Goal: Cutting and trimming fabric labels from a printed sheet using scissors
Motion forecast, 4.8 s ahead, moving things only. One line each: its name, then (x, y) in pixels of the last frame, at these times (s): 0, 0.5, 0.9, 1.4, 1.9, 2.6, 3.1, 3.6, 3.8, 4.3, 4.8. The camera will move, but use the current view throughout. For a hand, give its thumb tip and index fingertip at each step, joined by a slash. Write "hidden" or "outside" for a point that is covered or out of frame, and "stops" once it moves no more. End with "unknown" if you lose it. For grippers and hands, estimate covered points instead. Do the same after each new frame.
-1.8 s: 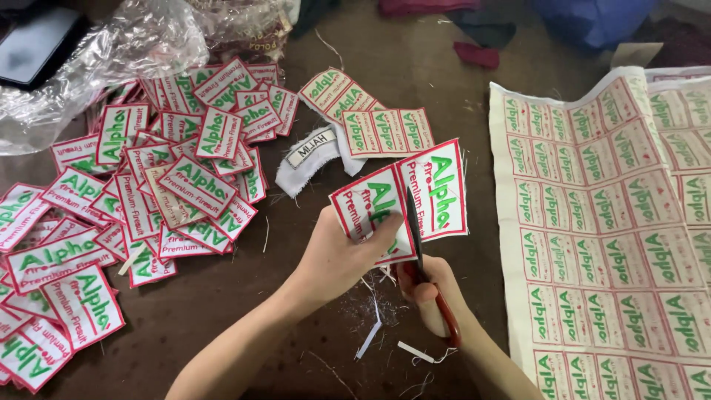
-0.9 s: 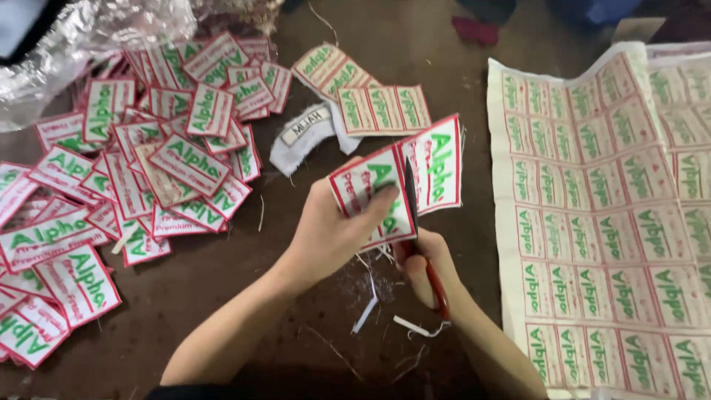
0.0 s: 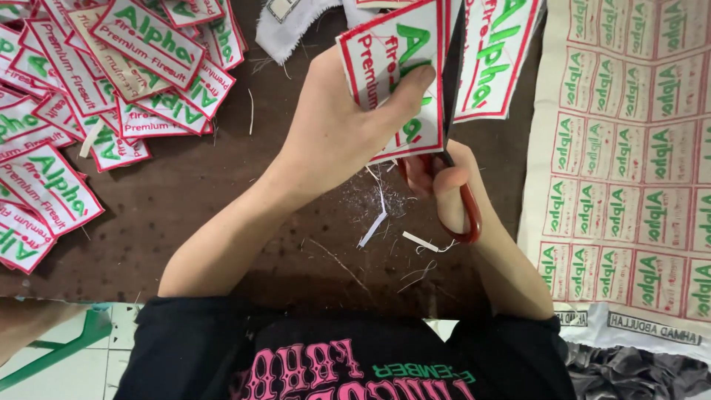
red-handled scissors: (443, 153) (448, 158) (452, 155) (453, 150) (457, 150) (513, 129) (487, 163) (483, 175) (496, 186) (492, 202) (491, 199)
red-bordered Alpha fabric label: (397, 80) (404, 93) (417, 108) (420, 119) (420, 120) (422, 93) (401, 160) (397, 175) (393, 152) (389, 159) (388, 156)
red-bordered Alpha fabric label: (497, 53) (501, 60) (512, 71) (513, 67) (516, 18) (446, 64) (404, 92) stops
left hand: (424, 71)/(381, 102) (431, 84)/(403, 103) (437, 102)/(432, 103) (440, 115)/(416, 130) (442, 113)/(412, 132) (440, 82)/(482, 74) (402, 140)/(413, 144) (422, 172)/(418, 181) (419, 136)/(355, 127) (417, 138)/(358, 137) (419, 135)/(360, 140)
right hand: (462, 178)/(433, 186) (460, 179)/(434, 184) (469, 184)/(412, 175) (467, 183)/(410, 158) (471, 188)/(434, 192) (441, 150)/(429, 145) (446, 167)/(441, 145) (442, 196)/(452, 199) (513, 228)/(470, 211) (504, 248)/(492, 235) (497, 240)/(500, 238)

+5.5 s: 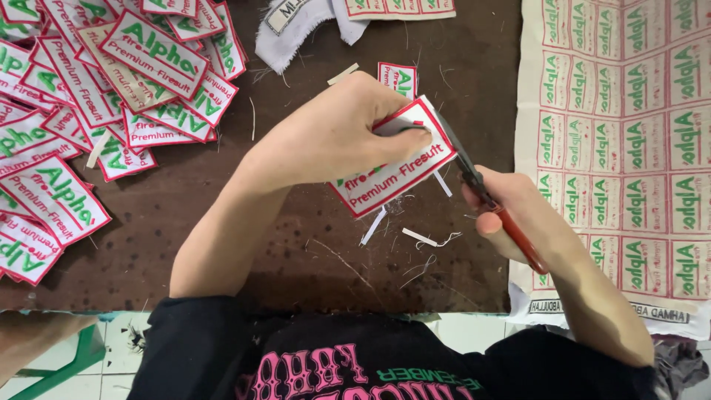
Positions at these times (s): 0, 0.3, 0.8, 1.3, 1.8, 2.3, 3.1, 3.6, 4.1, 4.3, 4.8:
red-handled scissors: (475, 181) (474, 180) (471, 178) (474, 183) (476, 189) (478, 196) (529, 132) (552, 132) (484, 179) (481, 178) (477, 179)
red-bordered Alpha fabric label: (393, 157) (392, 155) (400, 157) (403, 163) (407, 179) (413, 188) (457, 146) (462, 162) (418, 56) (422, 60) (425, 66)
left hand: (419, 137)/(365, 135) (416, 135)/(365, 138) (426, 129)/(372, 138) (431, 135)/(375, 142) (432, 156)/(382, 163) (444, 154)/(392, 167) (474, 120)/(497, 97) (472, 190)/(480, 190) (460, 110)/(459, 114) (456, 113)/(451, 122) (455, 115)/(450, 121)
right hand: (493, 224)/(484, 214) (491, 218)/(491, 210) (487, 218)/(481, 209) (485, 219)/(480, 208) (482, 224)/(466, 206) (478, 224)/(437, 189) (473, 141)/(481, 158) (484, 144)/(489, 152) (484, 216)/(453, 203) (485, 218)/(455, 200) (483, 211)/(456, 206)

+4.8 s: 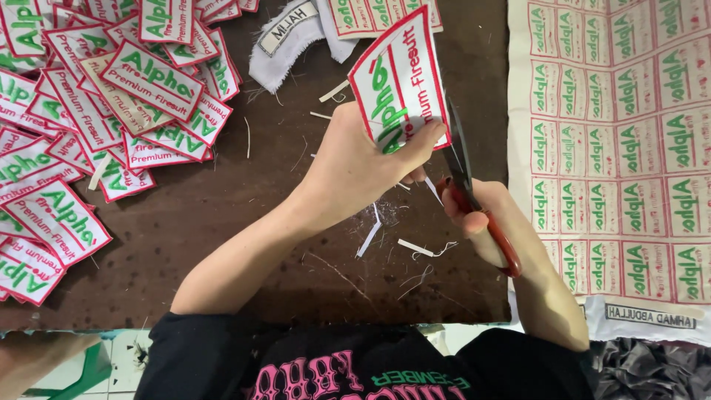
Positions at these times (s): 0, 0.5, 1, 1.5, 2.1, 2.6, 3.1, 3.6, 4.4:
red-bordered Alpha fabric label: (402, 84) (402, 86) (404, 94) (408, 100) (421, 116) (406, 124) (409, 128) (413, 134) (413, 147)
left hand: (433, 130)/(429, 135) (436, 131)/(429, 137) (437, 140)/(435, 142) (439, 146)/(439, 150) (449, 161)/(447, 167) (443, 135)/(410, 160) (442, 140)/(414, 163) (445, 147)/(409, 169) (441, 138)/(409, 154)

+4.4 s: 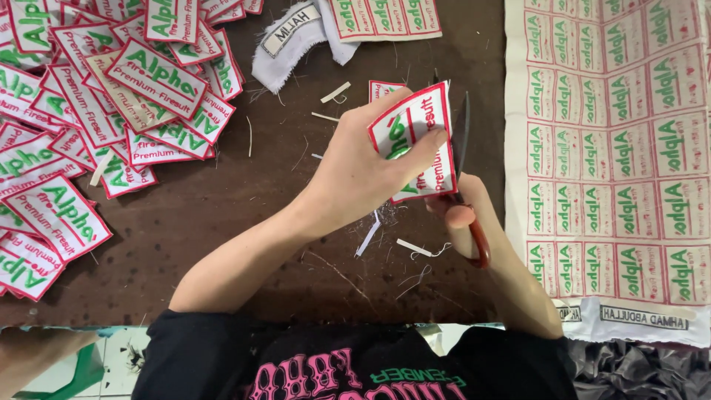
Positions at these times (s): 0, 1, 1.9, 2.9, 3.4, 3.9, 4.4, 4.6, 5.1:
red-handled scissors: (457, 191) (459, 198) (458, 198) (465, 180) (484, 135) stops
red-bordered Alpha fabric label: (416, 142) (419, 160) (418, 174) (417, 165) (362, 122) (265, 69) (174, 19) stops
red-bordered Alpha fabric label: (384, 94) (384, 94) (384, 94) (384, 94) (384, 94) (384, 94) (384, 94) (483, 112) (639, 86)
left hand: (443, 134)/(412, 149) (435, 130)/(423, 145) (439, 151)/(420, 161) (436, 138)/(415, 154) (371, 91)/(377, 97) outside (382, 124)/(371, 67) (384, 124)/(371, 63) (395, 56)/(381, 62)
right hand: (470, 217)/(452, 212) (464, 225)/(446, 221) (459, 225)/(451, 216) (483, 207)/(445, 220) (516, 131)/(467, 172) (514, 124)/(467, 165) (513, 127)/(464, 165) (512, 128)/(465, 166) (506, 132)/(457, 170)

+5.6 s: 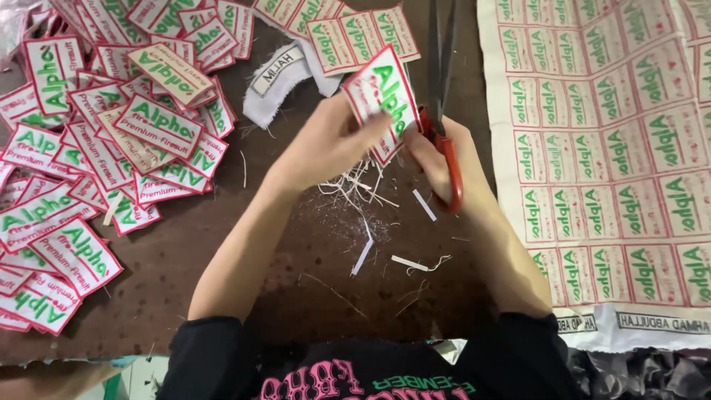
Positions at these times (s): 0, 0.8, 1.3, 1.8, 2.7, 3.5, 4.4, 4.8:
red-handled scissors: (437, 120) (415, 151) (411, 152) (405, 154) (399, 150) stops
red-bordered Alpha fabric label: (382, 103) (281, 58) (278, 64) (287, 72) (303, 77) (300, 85) (303, 81) (263, 78)
left hand: (389, 115)/(395, 122) (359, 90)/(358, 112) (364, 96)/(360, 105) (358, 98)/(357, 127) (366, 103)/(356, 141) (369, 115)/(360, 154) (372, 117)/(367, 159) (361, 99)/(343, 133)
right hand: (401, 134)/(404, 148) (425, 179)/(414, 185) (409, 170)/(399, 175) (405, 177)/(401, 179) (410, 181)/(410, 186) (416, 187)/(413, 188) (411, 183)/(415, 188) (406, 182)/(414, 188)

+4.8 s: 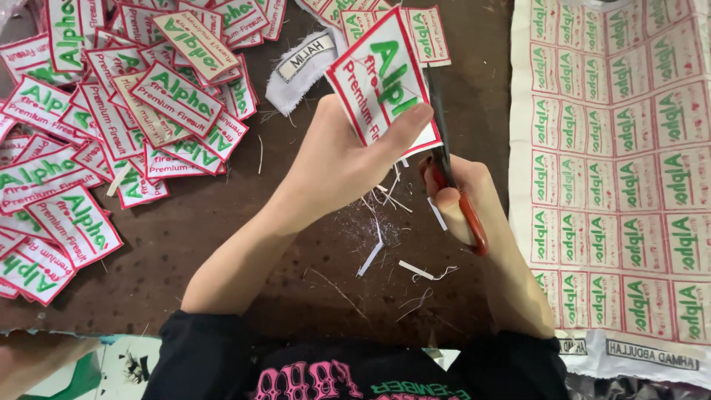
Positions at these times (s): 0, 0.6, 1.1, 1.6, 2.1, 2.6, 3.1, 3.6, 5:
red-handled scissors: (442, 159) (441, 165) (440, 170) (443, 177) (442, 179) (450, 182) stops
red-bordered Alpha fabric label: (387, 87) (396, 103) (398, 103) (407, 118) (399, 123) (409, 137) (410, 144) (414, 147) (413, 159)
left hand: (425, 107)/(397, 140) (420, 117)/(394, 143) (421, 122)/(402, 146) (431, 134)/(411, 148) (425, 119)/(409, 131) (430, 130)/(416, 141) (433, 124)/(412, 138) (436, 128)/(409, 145) (438, 138)/(404, 149)
right hand: (454, 197)/(446, 200) (457, 198)/(440, 200) (454, 204)/(436, 205) (462, 206)/(443, 204) (452, 206)/(440, 204) (458, 205)/(446, 208) (454, 206)/(429, 202) (464, 207)/(448, 208) (463, 208)/(440, 208)

